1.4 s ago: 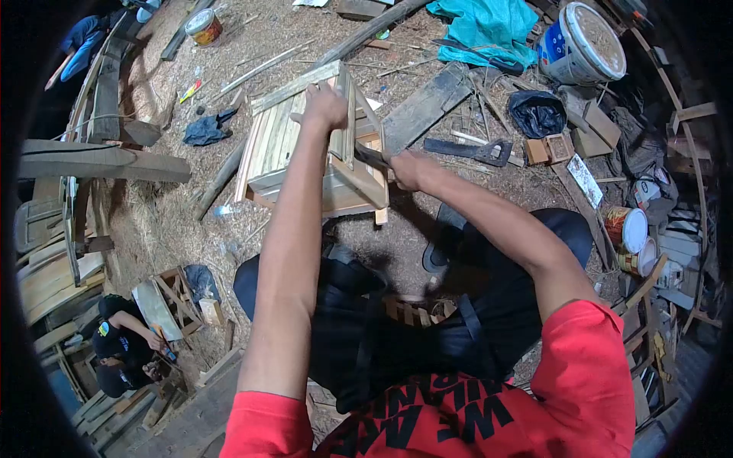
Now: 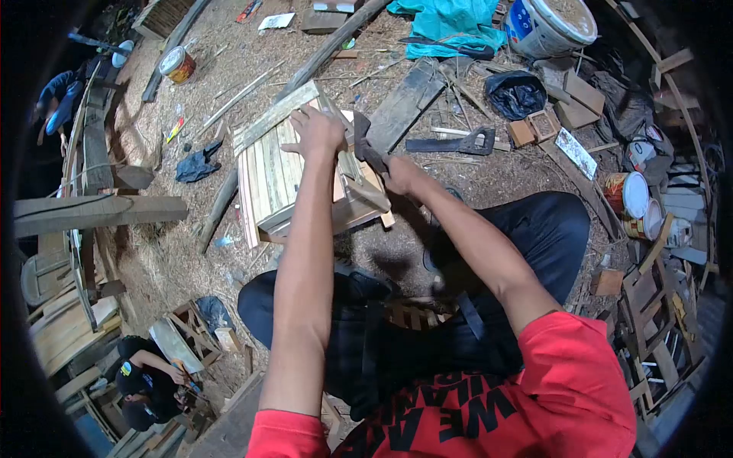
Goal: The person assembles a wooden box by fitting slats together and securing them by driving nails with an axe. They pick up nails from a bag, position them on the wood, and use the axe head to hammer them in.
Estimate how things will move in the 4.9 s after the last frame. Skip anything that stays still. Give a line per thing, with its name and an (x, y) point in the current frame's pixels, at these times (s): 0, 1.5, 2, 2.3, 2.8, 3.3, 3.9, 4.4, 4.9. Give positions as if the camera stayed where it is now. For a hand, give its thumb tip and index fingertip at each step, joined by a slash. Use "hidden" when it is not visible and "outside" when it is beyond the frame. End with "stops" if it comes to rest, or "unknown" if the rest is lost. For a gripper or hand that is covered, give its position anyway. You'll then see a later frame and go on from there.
slatted wooden box: (309, 164) (309, 164) (302, 168) (306, 168) (290, 177) (275, 185) (298, 185) stops
axe with wooden handle: (371, 152) (389, 147) (376, 151) (410, 160) (379, 186) (355, 180) (374, 169) (368, 174) (393, 179)
left hand: (328, 111)/(300, 108) (315, 113)/(288, 110) (325, 118)/(289, 113) (323, 123)/(295, 114) (274, 142)/(254, 141) (222, 171)/(208, 185) (245, 211)/(245, 215) (244, 223)/(242, 223) (323, 191)/(319, 194)
right hand: (384, 176)/(384, 164) (397, 170)/(396, 150) (381, 179)/(385, 164) (396, 172)/(403, 167) (365, 199)/(371, 194) (343, 190)/(342, 192) (361, 190)/(364, 180) (357, 204)/(360, 186) (376, 190)/(369, 190)

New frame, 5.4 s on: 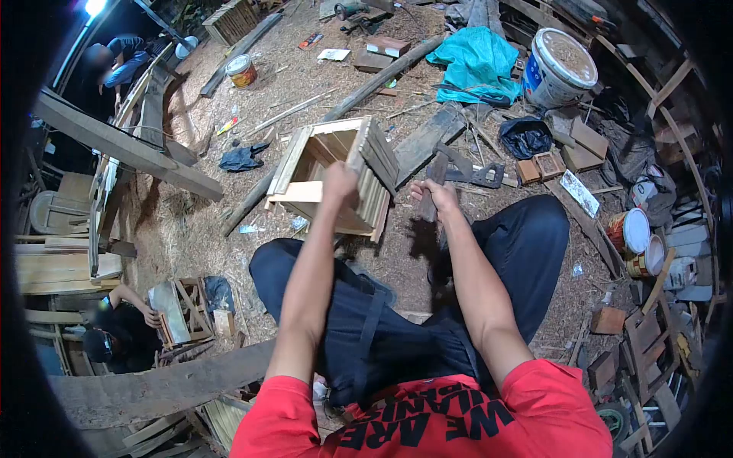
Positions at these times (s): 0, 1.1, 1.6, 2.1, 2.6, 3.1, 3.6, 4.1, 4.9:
slatted wooden box: (336, 177) (324, 159) (356, 146) (396, 131) (382, 134) stops
axe with wooden handle: (436, 177) (396, 139) (423, 138) (466, 156) (454, 142) (452, 161) (325, 195) (322, 232) (308, 200)
left hand: (354, 167)/(347, 170) (269, 175)/(280, 172) (311, 153)/(319, 152) (355, 142)/(358, 142) (348, 152)/(340, 145) (356, 177)/(343, 161) (299, 213)/(317, 212) (316, 226)/(316, 228) (298, 193)/(301, 197)
right hand: (423, 182)/(418, 183) (384, 149)/(383, 153) (417, 135)/(414, 140) (461, 146)/(455, 151) (440, 149)/(442, 149) (427, 179)/(450, 175) (331, 226)/(338, 204) (342, 210)/(346, 209) (352, 207)/(343, 203)

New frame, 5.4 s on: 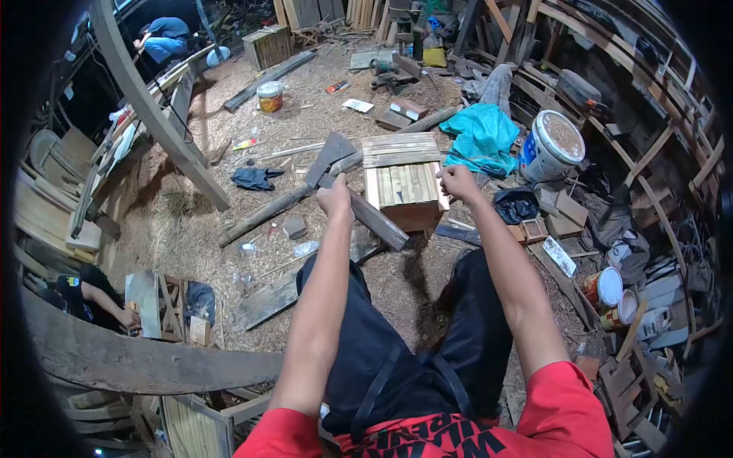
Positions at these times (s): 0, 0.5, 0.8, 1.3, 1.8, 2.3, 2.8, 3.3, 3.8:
slatted wooden box: (404, 181) (404, 181) (402, 183) (402, 180) (357, 207) stops
axe with wooden handle: (349, 189) (360, 196) (358, 199) (373, 204) (329, 242) (334, 223) (355, 186) (377, 182) (379, 183)
left hand: (344, 177)/(342, 180) (357, 181)/(354, 186) (358, 184)/(350, 191) (374, 193)/(372, 198) (330, 230)/(330, 232) (333, 208)/(331, 210) (353, 164)/(350, 173) (390, 167)/(380, 169) (395, 167)/(386, 166)
right hand: (442, 177)/(435, 176) (444, 179)/(451, 181) (431, 181)/(440, 182) (428, 191)/(441, 191) (389, 225)/(402, 218) (399, 209)/(410, 201) (389, 167)/(383, 170) (399, 157)/(390, 159) (402, 159)/(393, 158)

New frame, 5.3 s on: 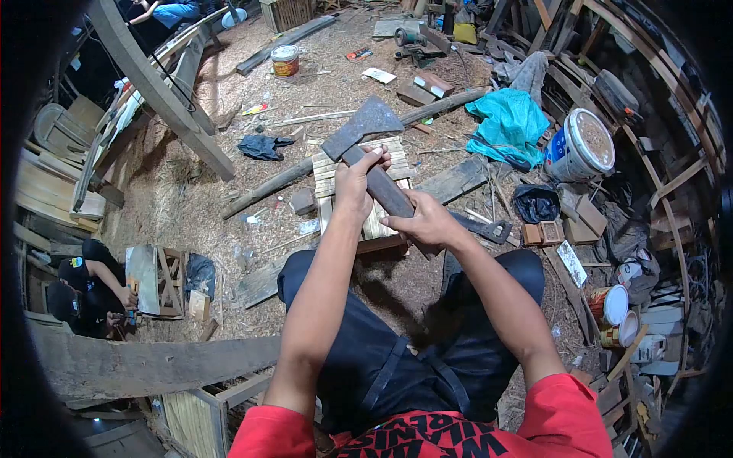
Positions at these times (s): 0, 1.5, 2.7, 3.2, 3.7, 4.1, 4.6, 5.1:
axe with wooden handle: (378, 174) (459, 136) (427, 173) (427, 174) (427, 174) (421, 164) (417, 171) (427, 164)
small metal nail: (384, 152) (384, 150) (398, 171) stops
left hand: (378, 151)/(370, 149) (394, 150)/(390, 141) (399, 170)/(397, 166) (401, 170)/(398, 165) (403, 174)/(400, 170) (400, 175)/(398, 172) stops
right hand: (383, 221)/(393, 213) (437, 159)/(446, 150) (411, 177)/(416, 182) (412, 179)/(415, 182) (411, 179)/(415, 183) (422, 186)/(431, 177) (426, 196)/(435, 188) (433, 190)/(440, 184)

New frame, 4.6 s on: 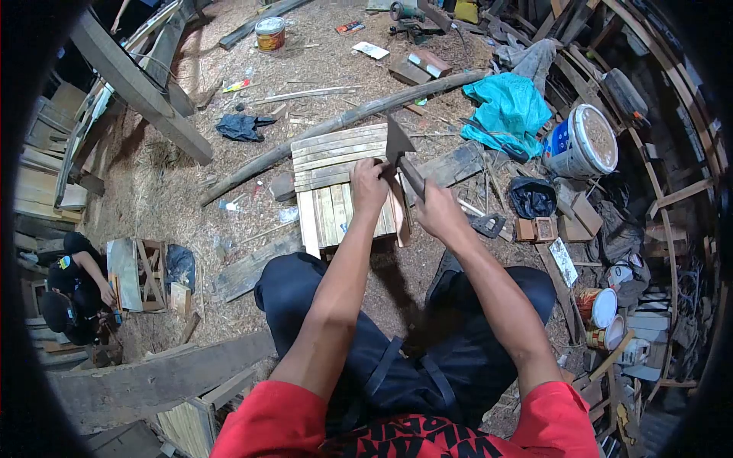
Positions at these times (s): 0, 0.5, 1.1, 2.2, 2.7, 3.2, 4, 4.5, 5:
axe with wooden handle: (409, 167) (421, 161) (415, 163) (414, 173) (420, 167) (415, 179) (423, 170) (425, 167) (431, 158)
left hand: (390, 172)/(389, 166) (384, 171)/(385, 168) (373, 154)/(352, 133) stops
right hand: (419, 197)/(429, 187) (426, 192)/(435, 184) (421, 192)/(431, 186) (417, 200)/(425, 189) (419, 196)/(429, 183) (422, 202)/(430, 186) (423, 200)/(431, 184) (422, 193)/(431, 183) (426, 183)/(436, 171)

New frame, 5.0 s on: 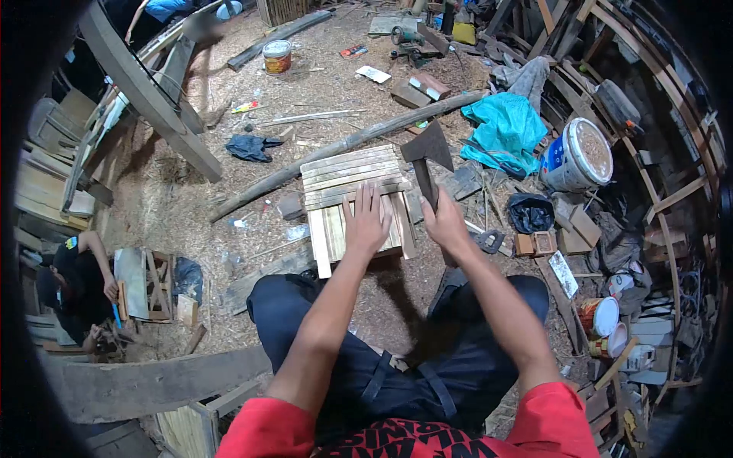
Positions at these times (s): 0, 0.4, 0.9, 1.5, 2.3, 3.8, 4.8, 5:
axe with wooden handle: (428, 176) (421, 184) (415, 189) (421, 182) (417, 191) (424, 189) (420, 195) (433, 187)
right hand: (424, 200)/(433, 189) (428, 207)/(436, 198) (421, 210)/(429, 202) (423, 201)/(431, 191) (421, 207)/(428, 200) (426, 206)/(432, 195) (428, 213)/(430, 204) (427, 205)/(429, 186)

